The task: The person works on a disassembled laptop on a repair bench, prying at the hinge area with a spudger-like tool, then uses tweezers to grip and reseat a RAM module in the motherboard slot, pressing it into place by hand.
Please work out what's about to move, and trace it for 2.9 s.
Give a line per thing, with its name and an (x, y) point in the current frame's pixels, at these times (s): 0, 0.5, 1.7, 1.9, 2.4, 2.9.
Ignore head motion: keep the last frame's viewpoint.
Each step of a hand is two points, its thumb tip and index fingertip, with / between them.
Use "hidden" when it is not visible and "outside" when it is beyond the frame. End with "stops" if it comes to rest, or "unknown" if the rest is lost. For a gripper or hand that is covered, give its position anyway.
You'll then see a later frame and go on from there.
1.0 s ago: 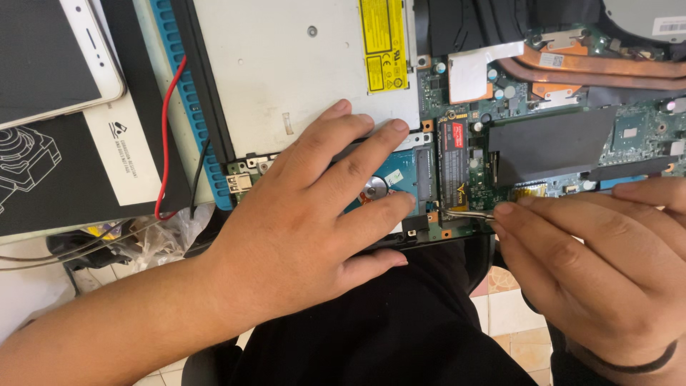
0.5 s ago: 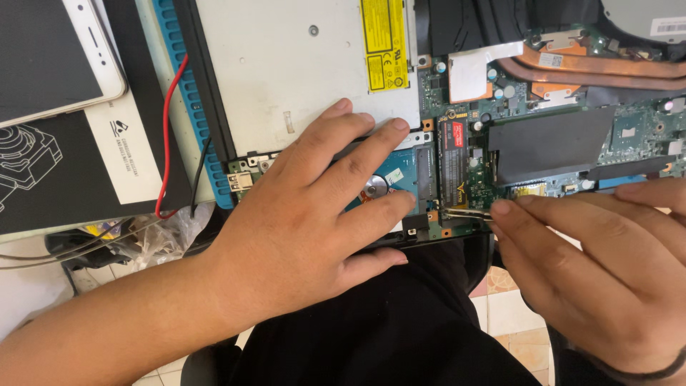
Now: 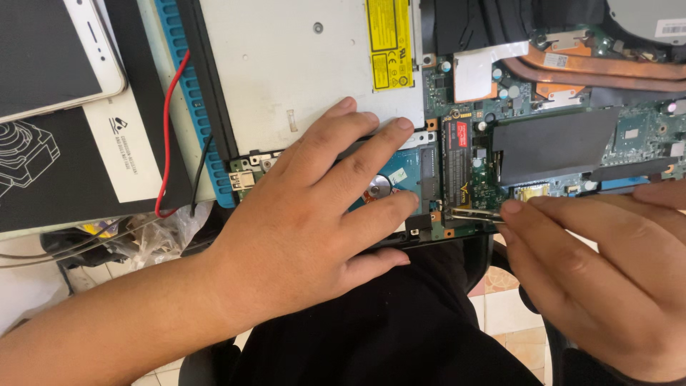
right hand: (521, 236)/(511, 215) (513, 227)/(508, 207) (506, 227)/(508, 213) (510, 227)/(510, 212) (504, 227)/(507, 213) (505, 225)/(506, 211)

